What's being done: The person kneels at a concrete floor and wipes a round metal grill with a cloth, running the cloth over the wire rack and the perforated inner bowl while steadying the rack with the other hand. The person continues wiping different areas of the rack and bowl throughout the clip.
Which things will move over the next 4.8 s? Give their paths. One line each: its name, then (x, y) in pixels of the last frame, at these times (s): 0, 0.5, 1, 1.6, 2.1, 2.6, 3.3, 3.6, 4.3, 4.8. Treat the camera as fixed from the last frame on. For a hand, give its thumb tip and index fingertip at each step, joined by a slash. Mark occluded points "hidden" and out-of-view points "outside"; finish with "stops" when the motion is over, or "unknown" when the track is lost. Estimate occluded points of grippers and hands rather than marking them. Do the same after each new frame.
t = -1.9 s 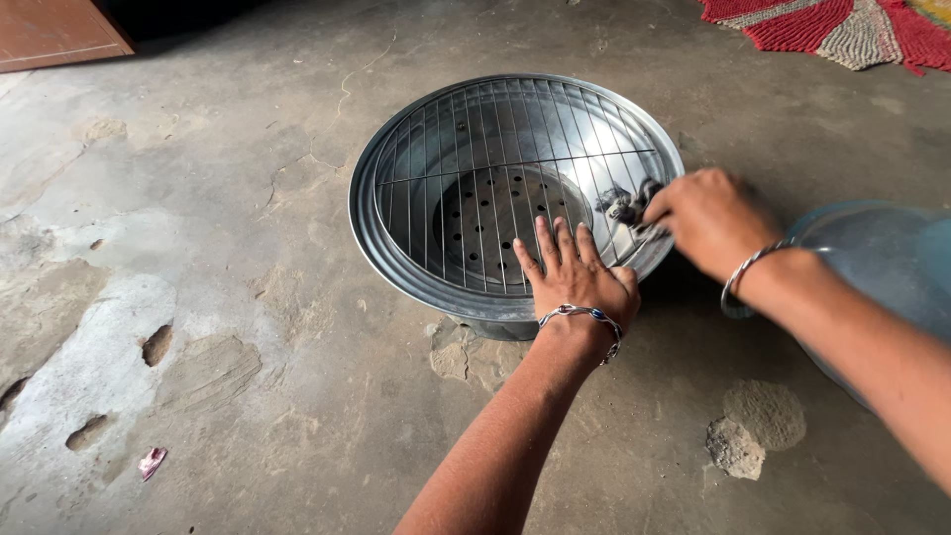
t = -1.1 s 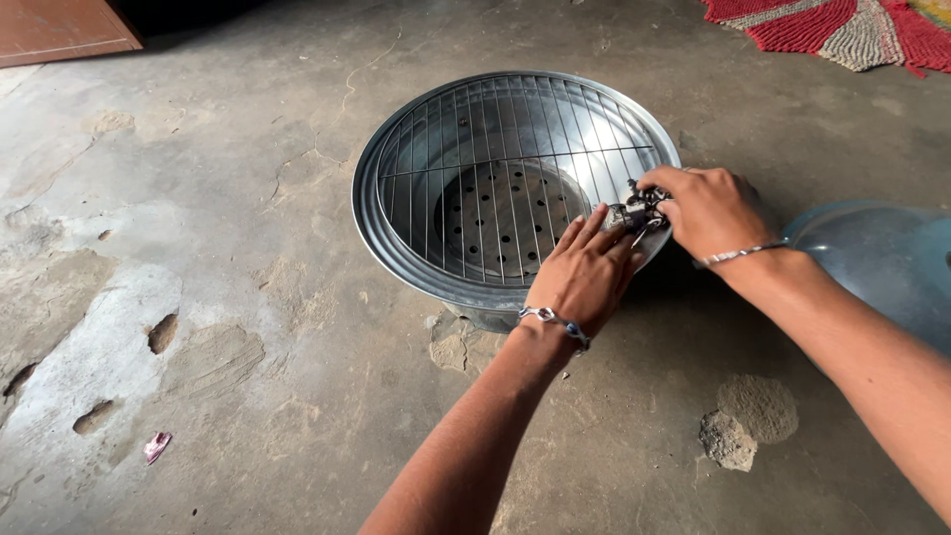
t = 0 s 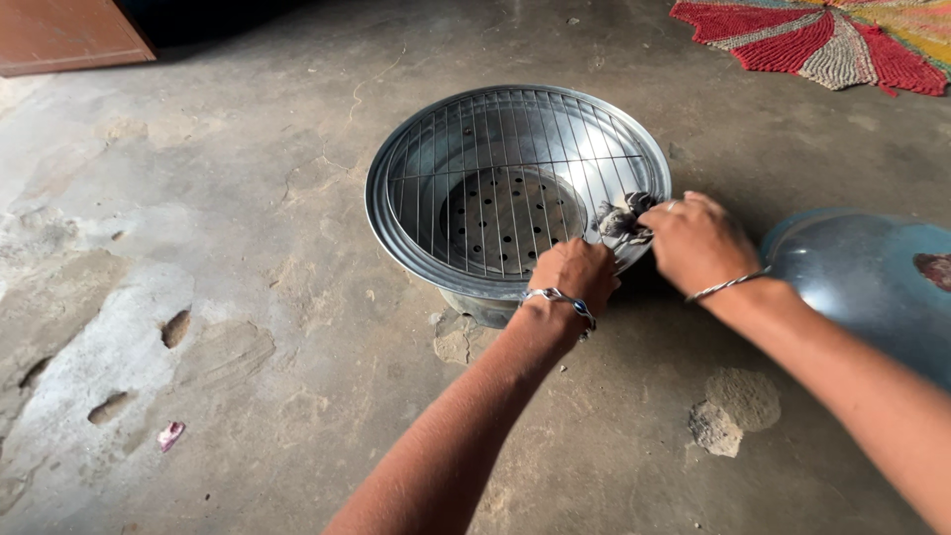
black and white patterned cloth: (626, 218) (618, 232) (546, 217) (466, 224) (468, 226) (461, 220) (450, 213) (446, 209) (408, 179) (401, 177)
left hand: (612, 286)/(586, 279) (618, 267)/(595, 273) (545, 212)/(544, 196) (462, 177)/(462, 173) (464, 218)/(460, 220) (431, 187)/(437, 176) (438, 231)/(433, 224) (429, 193)/(423, 185) (387, 188)/(393, 189) (390, 169)/(392, 174)
right hand: (662, 229)/(646, 218) (653, 237)/(633, 227) (578, 201)/(569, 203) (508, 240)/(514, 202) stops

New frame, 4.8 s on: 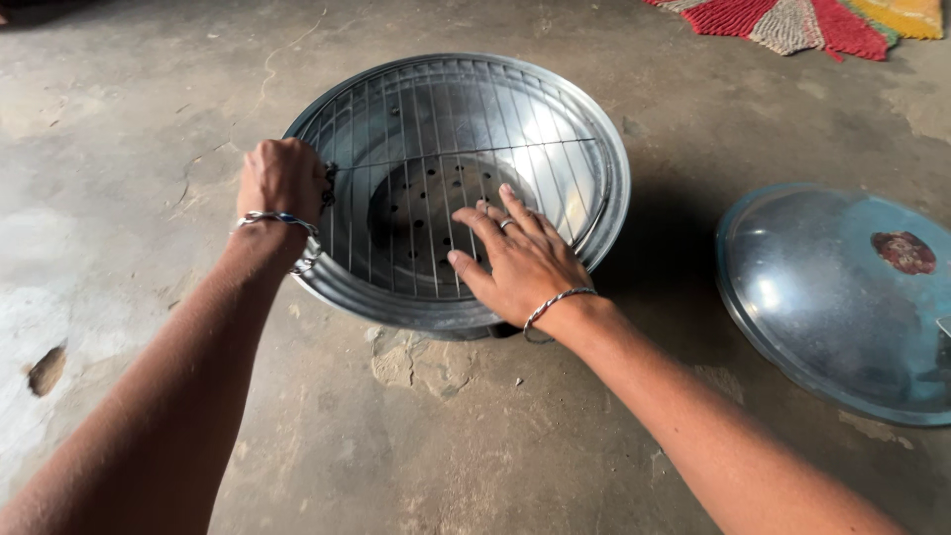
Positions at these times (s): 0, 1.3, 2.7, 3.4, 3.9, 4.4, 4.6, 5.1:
black and white patterned cloth: (325, 181) (578, 163) (595, 218) (619, 281) (525, 269) (499, 291) (528, 290) (487, 300)
round wire grill rack: (458, 166) (442, 168) (459, 178) (462, 188) (454, 181) (459, 182) stops
round metal grill bowl with perforated base: (453, 195) (440, 193) (452, 207) (444, 216) stops
left hand: (311, 173)/(314, 178) (411, 218)/(349, 158) (560, 277)/(511, 202) (453, 332)/(501, 305) (477, 256)/(452, 206) (470, 258)/(457, 209) (463, 265)/(457, 216) (460, 266)/(458, 216)
right hand: (455, 255)/(464, 211) (592, 177)/(576, 146) (615, 221)/(607, 208) (595, 266)/(610, 276) (561, 266)/(525, 245) (531, 279)/(512, 274) (560, 284)/(540, 262) (522, 293)/(484, 276)

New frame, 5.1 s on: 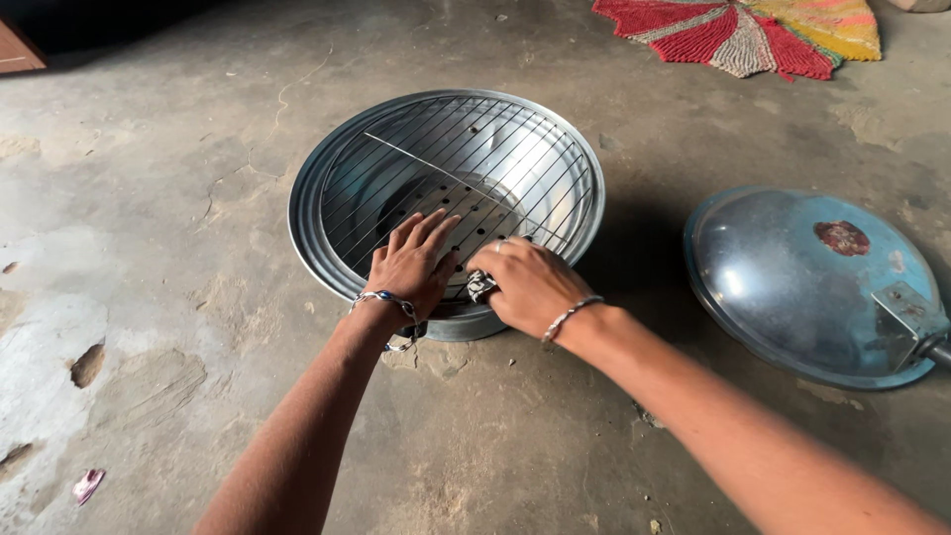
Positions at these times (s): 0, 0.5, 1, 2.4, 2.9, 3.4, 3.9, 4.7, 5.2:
black and white patterned cloth: (481, 284) (498, 257) (520, 235) (488, 243) (489, 240) (492, 221) (497, 222) (508, 212) (500, 235)
left hand: (457, 256)/(454, 213) (461, 259)/(460, 219) (461, 259)/(460, 219) (445, 244)/(420, 210) (449, 247)/(426, 207) (447, 249)/(426, 211) (447, 251)/(425, 209) (430, 246)/(427, 213) (428, 245)/(424, 215)
right hand: (511, 276)/(478, 264) (519, 250)/(496, 244) (495, 275)/(488, 269) (491, 242)/(480, 235) (502, 235)/(477, 236) (474, 265)/(466, 257) (493, 224)/(495, 217) (505, 251)/(487, 249) (520, 229)/(495, 224)

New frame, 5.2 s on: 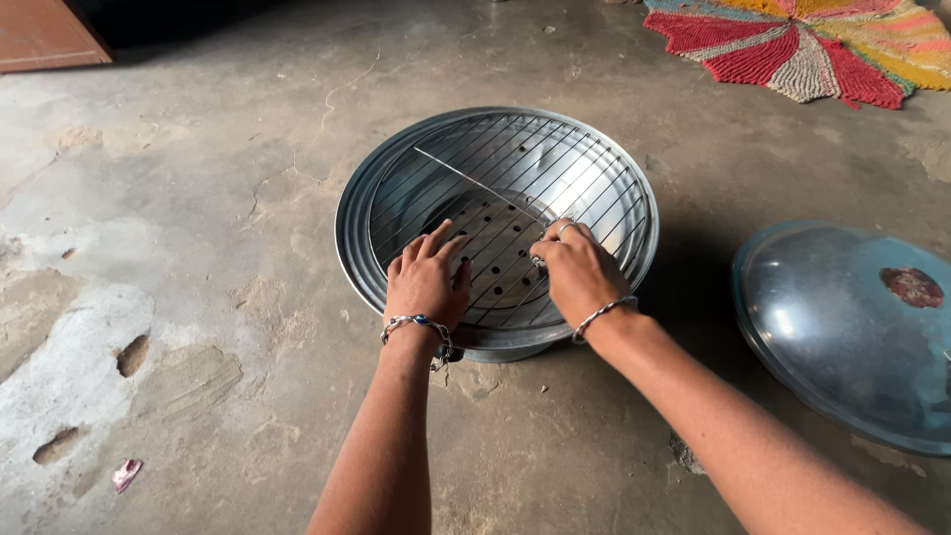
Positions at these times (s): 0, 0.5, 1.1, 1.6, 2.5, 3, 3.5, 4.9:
black and white patterned cloth: (541, 260) (545, 256) (538, 265) (493, 285) (525, 236) (471, 302) (523, 248) (531, 240)
left hand: (467, 266)/(465, 235) (467, 265)/(463, 234) (467, 264)/(463, 235) (460, 259)/(464, 236) (442, 273)/(462, 235) (452, 279)/(460, 240) (446, 259)/(462, 236) (446, 261)/(460, 236)
right hand: (562, 256)/(536, 249) (545, 252)/(532, 248) (542, 260)/(523, 257) (495, 278)/(481, 272) (511, 273)/(495, 271) (494, 292)/(473, 288) (513, 288)/(494, 284) (537, 267)/(504, 269)

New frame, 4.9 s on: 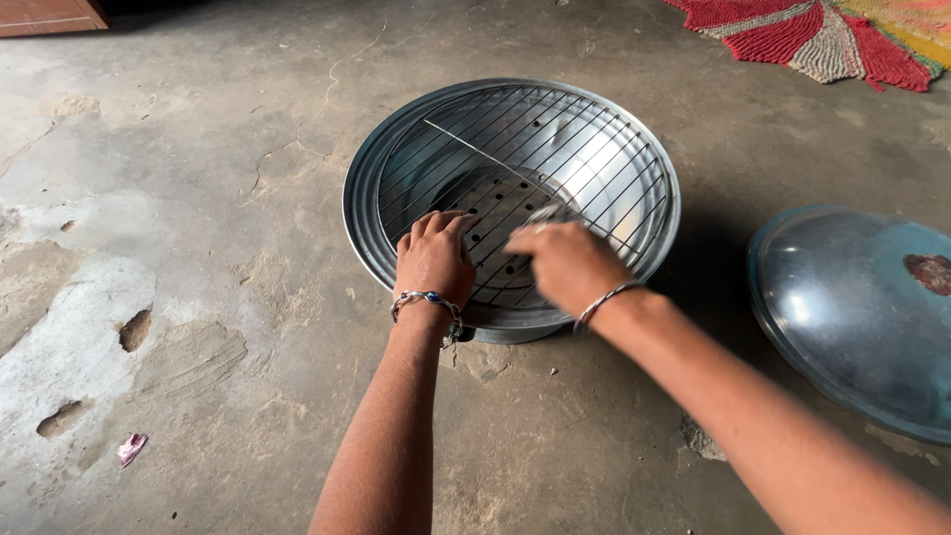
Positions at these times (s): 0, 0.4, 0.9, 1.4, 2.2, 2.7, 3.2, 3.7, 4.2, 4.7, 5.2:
black and white patterned cloth: (547, 220) (516, 246) (544, 220) (543, 217) (528, 230) (486, 243) (514, 215) (533, 210) (487, 253) (500, 226) (531, 218)
right hand: (553, 249)/(517, 250) (520, 281)/(501, 281) (528, 276)/(512, 252) (540, 268)/(517, 249) (536, 249)/(505, 253) (506, 235)/(493, 228) (517, 236)/(508, 228) (548, 208)/(530, 201) (502, 253)/(495, 247) (512, 233)/(513, 221) (547, 212)/(531, 206)

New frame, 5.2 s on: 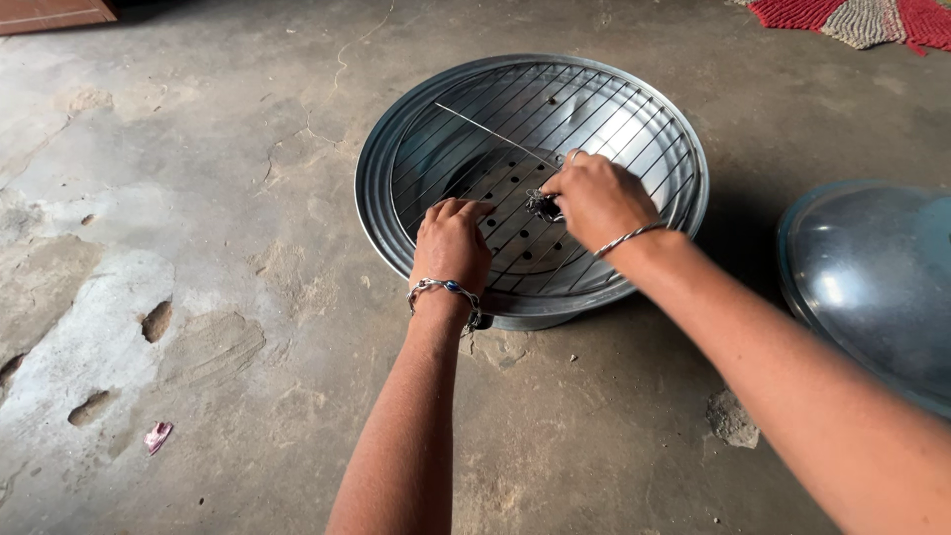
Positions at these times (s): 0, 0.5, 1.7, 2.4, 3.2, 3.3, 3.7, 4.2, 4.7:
black and white patterned cloth: (545, 205) (545, 210) (503, 263) (537, 187) (489, 235) (495, 233) (531, 193) (532, 189) (540, 178)
left hand: (468, 226)/(489, 209) (465, 235)/(491, 209) (484, 238)/(482, 206) (480, 218)/(488, 208) (479, 230)/(483, 215) (479, 232)/(483, 218) (471, 222)/(484, 216) stops
right hand: (562, 199)/(545, 193) (540, 210)/(541, 205) (512, 242)/(490, 235) (563, 189)/(546, 180) (523, 240)/(500, 241) (512, 242)/(497, 239) (535, 199)/(528, 193) (524, 200)/(527, 195) (533, 201)/(537, 192)

